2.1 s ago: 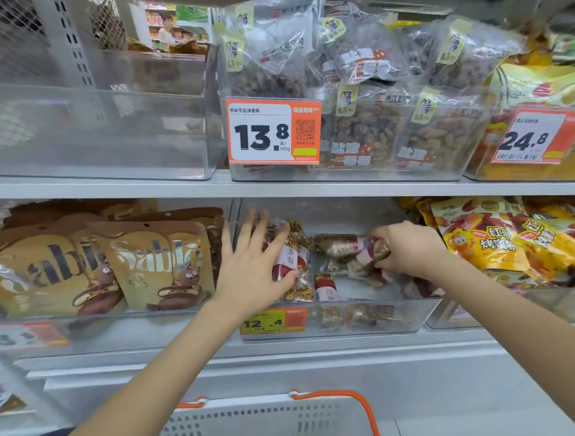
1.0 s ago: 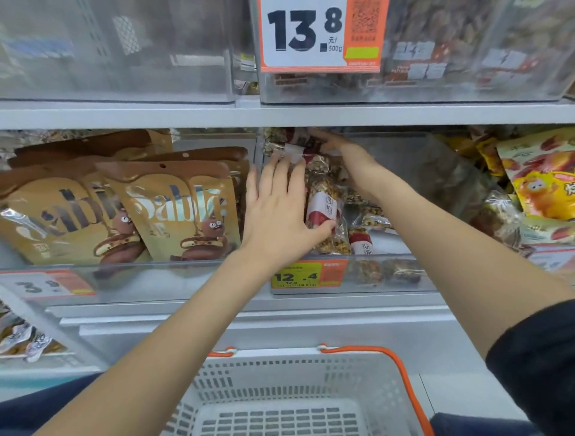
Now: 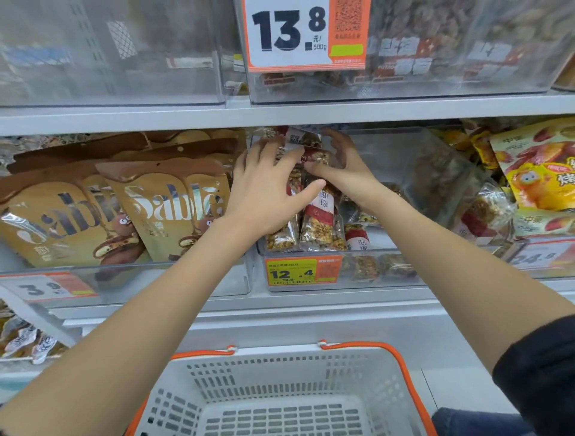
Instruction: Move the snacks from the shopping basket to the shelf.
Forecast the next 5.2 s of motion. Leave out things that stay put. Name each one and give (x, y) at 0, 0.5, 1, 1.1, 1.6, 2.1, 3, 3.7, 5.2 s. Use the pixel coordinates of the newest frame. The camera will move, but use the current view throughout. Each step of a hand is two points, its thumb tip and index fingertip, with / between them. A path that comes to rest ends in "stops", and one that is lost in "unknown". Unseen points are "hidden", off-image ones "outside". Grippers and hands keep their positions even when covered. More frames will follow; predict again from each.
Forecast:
nut bar with red and white label: hidden (378, 193) (378, 193) (378, 193) (366, 169) (371, 178) (420, 193) stops
nut bar with red and white label: hidden (390, 202) (390, 202) (390, 202) (390, 202) (390, 202) (381, 182) (389, 183) (410, 179)
left hand: (319, 178)/(300, 148) (367, 206)/(354, 178) (372, 211)/(380, 187) (370, 200)/(381, 170) (367, 165)/(363, 165) (360, 192)/(371, 162) (357, 191)/(348, 184) (361, 192)/(358, 176) (343, 195)/(348, 183)
right hand: (306, 165)/(322, 132) (449, 181)/(446, 169) (457, 205)/(446, 197) (458, 198)/(450, 185) (454, 205)/(442, 190) (453, 204)/(440, 188) (453, 204)/(439, 194) (451, 204)/(438, 200) (450, 207)/(438, 204)

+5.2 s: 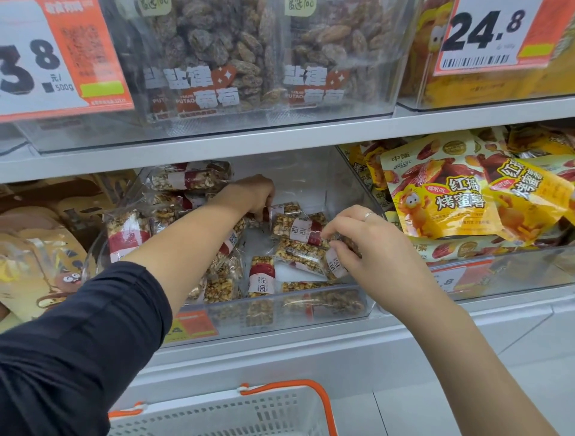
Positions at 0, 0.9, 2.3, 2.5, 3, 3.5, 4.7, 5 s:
nut bar with red and white label: (301, 230) (293, 233) (289, 203) (286, 203) (275, 201) stops
nut bar with red and white label: (283, 212) (283, 231) stops
nut bar with red and white label: (336, 262) (338, 260) (339, 262) (340, 261) (305, 242) (286, 217) stops
left hand: (259, 219)/(266, 206) (282, 221)/(301, 216) (268, 224)/(276, 220) (259, 222)/(266, 222) (315, 262)/(312, 239) (284, 225)/(281, 200) (270, 229)/(265, 212) (252, 210)/(260, 210)
right hand: (334, 238)/(322, 236) (336, 242)/(323, 239) (338, 242)/(324, 238) (338, 241)/(325, 238) (326, 221)/(317, 206) (344, 211)/(342, 186) (323, 236)/(325, 194) (313, 260)/(317, 231)

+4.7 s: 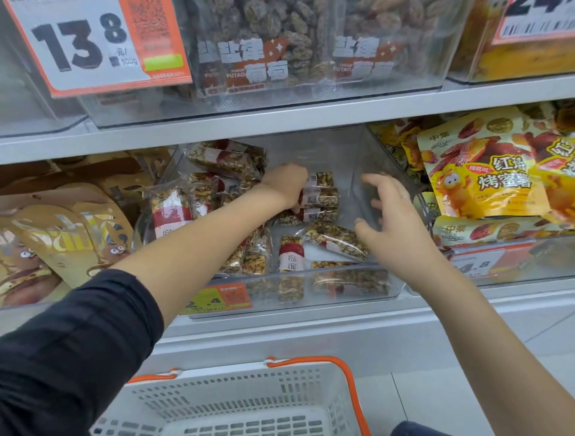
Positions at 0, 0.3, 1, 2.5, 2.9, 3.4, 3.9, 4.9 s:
nut bar with red and white label: (337, 241) (333, 238) (317, 231) (339, 205) (348, 201) (349, 203) (352, 204) (310, 214)
nut bar with red and white label: (291, 265) (291, 265) (291, 265) (292, 253) (300, 255) (325, 221) (318, 226) (305, 233)
left hand: (298, 210)/(293, 193) (280, 191)/(288, 191) (270, 284)/(257, 287) (286, 251)/(304, 234) (284, 257)/(321, 239) (330, 231)/(328, 197) (311, 230)/(309, 213) (301, 205)/(298, 180)
right hand: (356, 215)/(358, 173) (343, 240)/(345, 212) (333, 188)/(349, 199) (335, 212)/(365, 203) (342, 211)/(365, 196) (345, 214)/(365, 195) (348, 214)/(366, 198) (355, 197)/(365, 164)

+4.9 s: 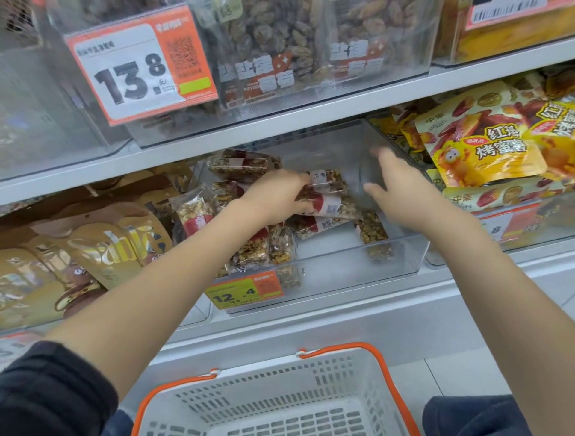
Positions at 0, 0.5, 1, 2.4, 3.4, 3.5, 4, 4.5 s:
nut bar with red and white label: (374, 236) (373, 230) hidden (353, 231) (333, 237) (327, 235) (263, 251) (263, 251)
nut bar with red and white label: (250, 221) (250, 221) (250, 221) (250, 221) (250, 221) (250, 221) (250, 221) (269, 206)
left hand: (316, 199)/(311, 177) (315, 205)/(326, 180) (328, 221)/(327, 200) (328, 249)/(337, 213) (237, 276)/(246, 261) (229, 288)/(239, 264) (189, 312)/(209, 278) (200, 318)/(218, 268)
right hand: (365, 184)/(370, 154) (365, 240)/(363, 225) (368, 216)/(370, 203) (365, 230)/(347, 190) (340, 227)/(357, 208) (345, 231)/(354, 217) (244, 205)/(271, 198) (259, 207)/(261, 181)

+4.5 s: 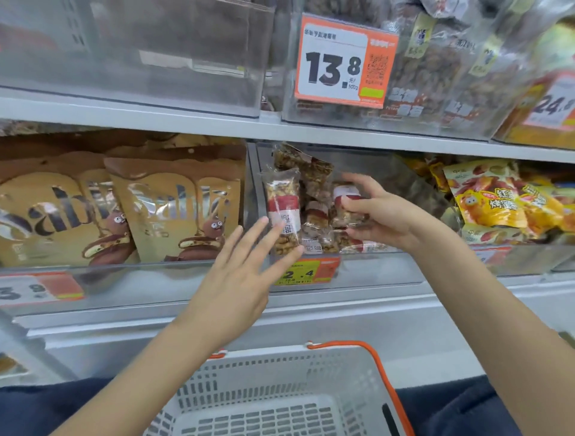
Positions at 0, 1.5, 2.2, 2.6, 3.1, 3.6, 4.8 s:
nut bar with red and white label: (347, 203) hidden (381, 224) (366, 264) stops
nut bar with red and white label: (284, 211) (284, 211) (284, 211) (284, 211) (280, 217) (298, 196) (368, 249)
left hand: (258, 290)/(295, 246) (264, 305)/(298, 253) (260, 301)/(285, 251) (258, 301)/(284, 249) (258, 301)/(284, 249) (257, 301)/(284, 251) (258, 306)/(284, 251)
right hand: (338, 202)/(337, 180) (317, 193)/(324, 189) (395, 230)/(381, 217) (364, 256)/(362, 256) (259, 204)/(285, 188) (284, 179)/(297, 177) (378, 243)/(393, 248)

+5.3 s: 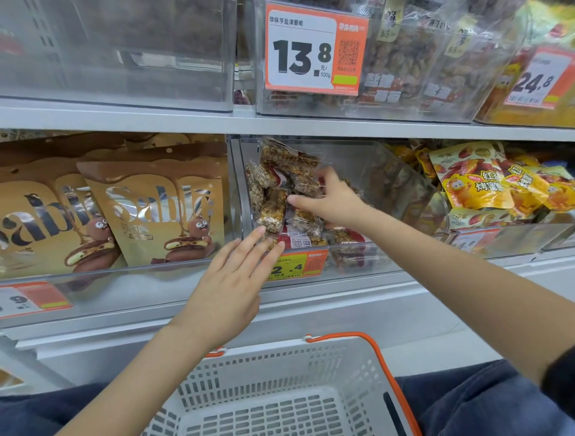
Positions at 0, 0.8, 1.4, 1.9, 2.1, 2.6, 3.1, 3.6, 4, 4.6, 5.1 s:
nut bar with red and white label: (292, 157) (304, 184) (328, 272) (313, 321) (304, 331) (318, 300) (313, 288) (426, 178) (374, 172) (364, 181) (359, 182)
nut bar with red and white label: (306, 220) (314, 231) (254, 268) (287, 298) (283, 316) (309, 331) (312, 318) (408, 196) (371, 186) hidden hidden
left hand: (249, 303)/(272, 247) (290, 252)/(292, 232) (260, 249)/(275, 249) (263, 248)/(318, 295) (310, 355)/(327, 300) (286, 286)/(310, 275) (287, 270)/(296, 276) (259, 243)/(266, 244) (269, 270)/(271, 273) (263, 270)/(270, 274) (264, 274)/(269, 279)
right hand: (287, 197)/(314, 175) (328, 236)/(321, 194) (334, 298)/(352, 268) (348, 328)/(331, 293) (338, 315)/(303, 288) (335, 316)/(328, 273) (360, 324)/(350, 277) (425, 198)/(440, 182) (375, 185)/(382, 169) (388, 202)/(361, 177) (386, 203)/(358, 178)

